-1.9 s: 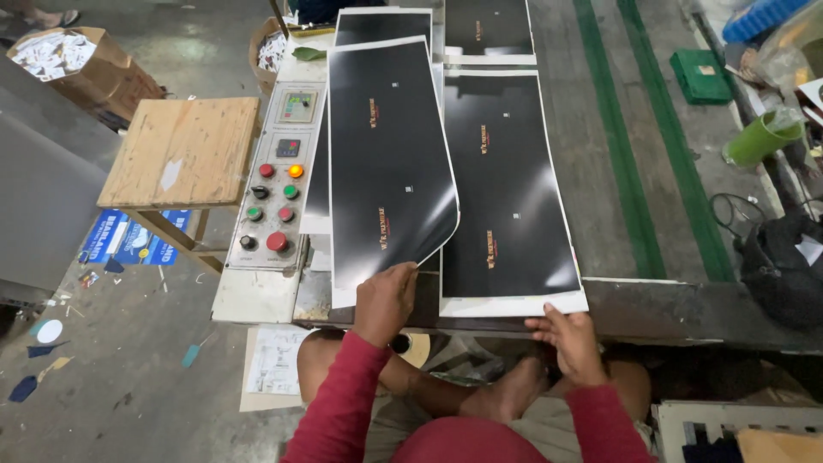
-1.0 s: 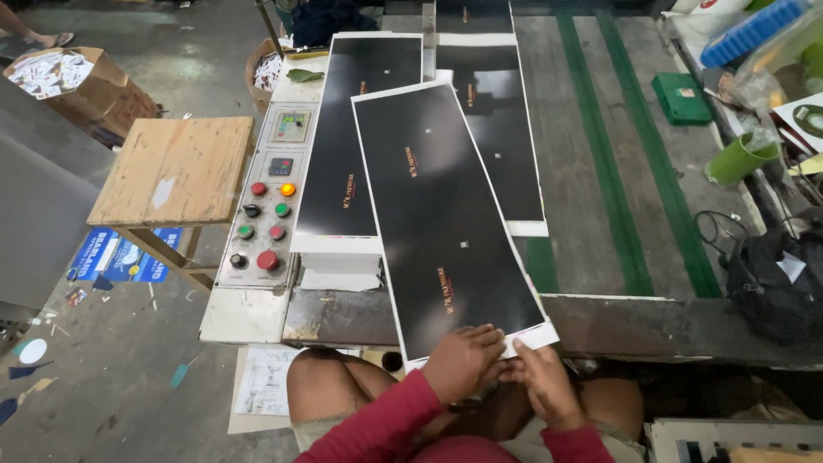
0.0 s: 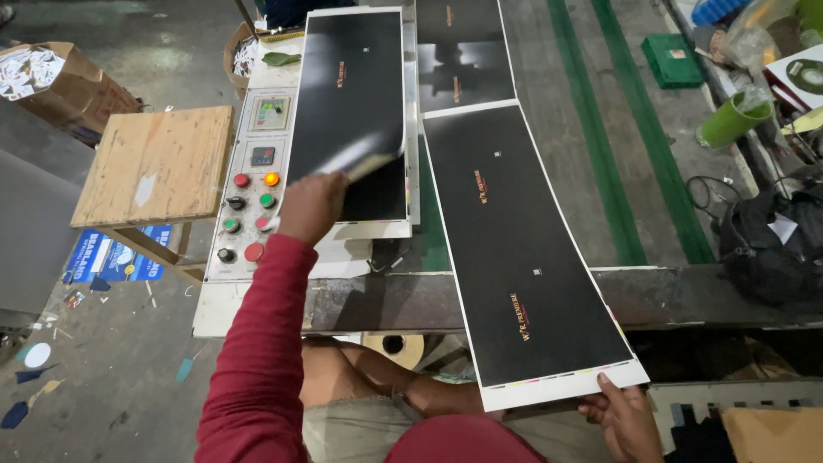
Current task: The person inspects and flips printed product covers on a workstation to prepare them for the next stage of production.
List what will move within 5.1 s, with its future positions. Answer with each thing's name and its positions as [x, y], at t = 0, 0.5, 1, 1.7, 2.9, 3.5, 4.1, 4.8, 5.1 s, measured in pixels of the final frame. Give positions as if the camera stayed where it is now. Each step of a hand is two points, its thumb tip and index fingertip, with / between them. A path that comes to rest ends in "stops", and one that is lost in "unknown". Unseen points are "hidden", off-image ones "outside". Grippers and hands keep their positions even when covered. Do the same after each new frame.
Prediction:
black printed cover sheet: [517, 244] [504, 235] [465, 198] [459, 41] stops
black printed cover sheet: [351, 109] [356, 154] [342, 177] [396, 201] [511, 243] [510, 231] [482, 193] [461, 43] [461, 43]
black printed cover sheet: [379, 199] [379, 199] [379, 199] [379, 199] [346, 103] [365, 165] [362, 178] [402, 200] [423, 206]
left hand: [344, 181]/[339, 185] [389, 253]/[387, 254] [391, 279]/[390, 274] [480, 341]/[474, 332] [336, 180]/[335, 173] [396, 268]/[394, 264] [392, 280]/[389, 274] [463, 326]/[460, 316] [455, 318]/[451, 301]
right hand: [603, 377]/[596, 375] [584, 370]/[578, 366] [535, 305]/[531, 302] [494, 322]/[483, 324] [589, 373]/[582, 375] [576, 363]/[568, 361] [533, 296]/[527, 294] [486, 336]/[473, 322] [516, 323]/[506, 317]

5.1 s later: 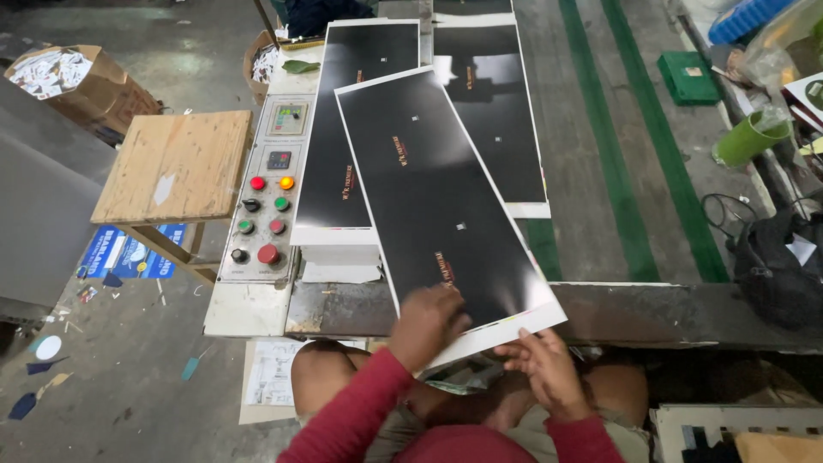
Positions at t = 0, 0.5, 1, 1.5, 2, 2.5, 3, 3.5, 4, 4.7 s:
black printed cover sheet: [437, 208] [513, 226] [527, 243] [526, 234] [496, 203] [469, 42] stops
black printed cover sheet: [332, 141] [332, 141] [370, 113] [384, 158] [386, 176] [379, 181] [434, 206] [512, 223] [532, 253] [504, 230]
black printed cover sheet: hidden hidden [373, 37] [373, 37] [373, 37] [373, 37] [373, 37] [373, 37] [373, 114] [377, 169]
left hand: [464, 321]/[460, 305] [386, 249]/[372, 207] [361, 194]/[357, 194] [405, 254]/[404, 252] [408, 279]/[406, 275] [414, 285]/[412, 277] [486, 345]/[488, 327] [389, 243]/[380, 209] [374, 207]/[371, 206] [407, 268]/[407, 265]
right hand: [525, 330]/[515, 324] [599, 365]/[589, 358] [606, 390]/[597, 386] [591, 383]/[583, 380] [540, 324]/[534, 321] [538, 293]/[532, 281] [513, 331]/[503, 325] [600, 359]/[591, 356] [617, 395]/[613, 392] [571, 365]/[563, 364]

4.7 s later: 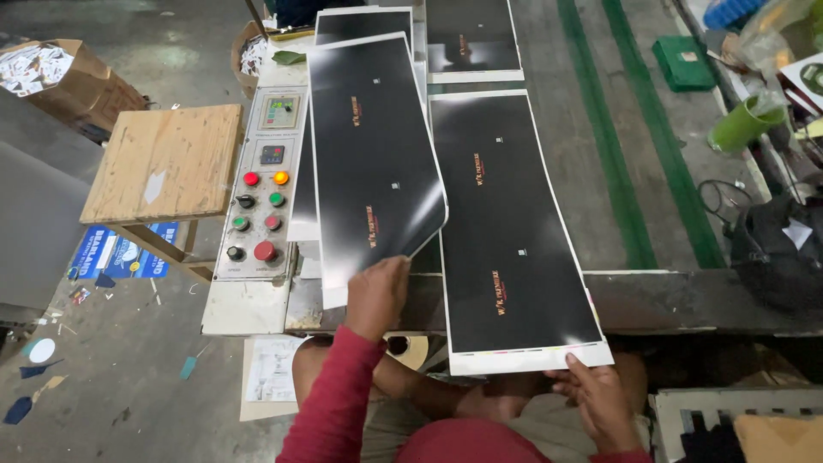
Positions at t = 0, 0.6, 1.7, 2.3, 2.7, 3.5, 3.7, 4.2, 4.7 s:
black printed cover sheet: [507, 225] [474, 169] [458, 25] [458, 25] [458, 25] [458, 25] [458, 25] [458, 25] hidden
black printed cover sheet: [374, 165] [367, 173] [510, 223] [530, 241] [522, 235] [490, 172] [477, 40] stops
black printed cover sheet: [360, 23] [360, 23] [360, 23] [362, 100] [369, 144] [374, 176] [372, 179] [428, 196] [507, 226]
left hand: [406, 263]/[405, 261] [404, 274]/[402, 268] [381, 238]/[369, 195] [347, 164]/[344, 167] [391, 238]/[390, 241] [408, 268]/[406, 269] [412, 274]/[410, 270] [482, 331]/[478, 315] [385, 252]/[379, 208]
right hand: [571, 356]/[562, 354] [540, 264]/[532, 267] [606, 356]/[597, 349] [615, 376]/[606, 374] [607, 367]/[597, 365] [537, 275]/[532, 275] [541, 278]/[536, 268] [511, 323]/[501, 322] [596, 356]/[589, 353]

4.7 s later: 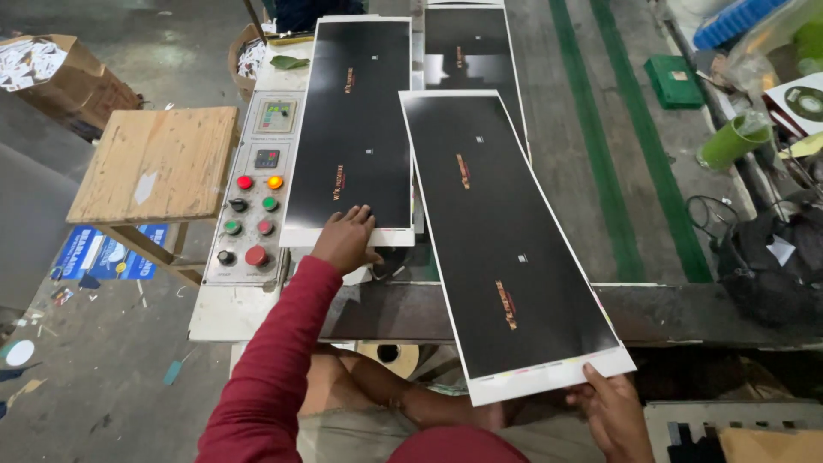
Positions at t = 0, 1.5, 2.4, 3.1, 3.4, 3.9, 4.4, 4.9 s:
black printed cover sheet: [502, 237] [506, 212] [478, 134] [482, 59] stops
black printed cover sheet: [354, 126] [377, 175] [378, 186] [401, 198] [439, 214] [506, 241] [511, 236] [492, 185]
black printed cover sheet: hidden [356, 37] [356, 37] [356, 37] [356, 37] [356, 37] [364, 119] [359, 190]
left hand: [379, 260]/[373, 216] [410, 286]/[408, 282] [422, 299]/[421, 292] [465, 328]/[464, 312] [429, 287]/[435, 276] [370, 242]/[358, 216] [365, 211]/[363, 211] [392, 296]/[391, 289]
right hand: [588, 366]/[581, 363] [541, 332]/[533, 329] [495, 235]/[506, 213] [483, 318]/[471, 310] [530, 331]/[522, 323] [597, 365]/[591, 357] [577, 363]/[569, 356] [530, 277]/[523, 274]

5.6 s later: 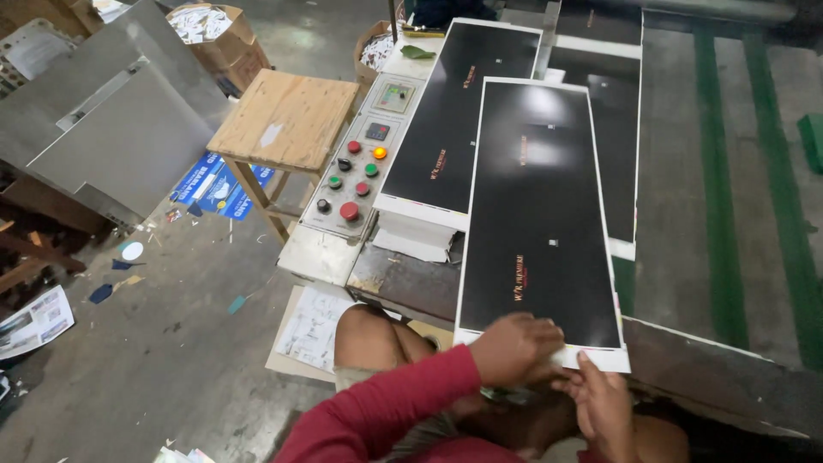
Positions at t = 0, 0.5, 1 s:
black printed cover sheet: [539, 212] [547, 233] [604, 272]
black printed cover sheet: [450, 116] [450, 116] [499, 95]
left hand: [557, 366]/[560, 344] [419, 236]/[411, 191] [456, 182]/[450, 183]
right hand: [580, 353]/[568, 353] [618, 372]/[611, 363] [658, 443]/[658, 431]

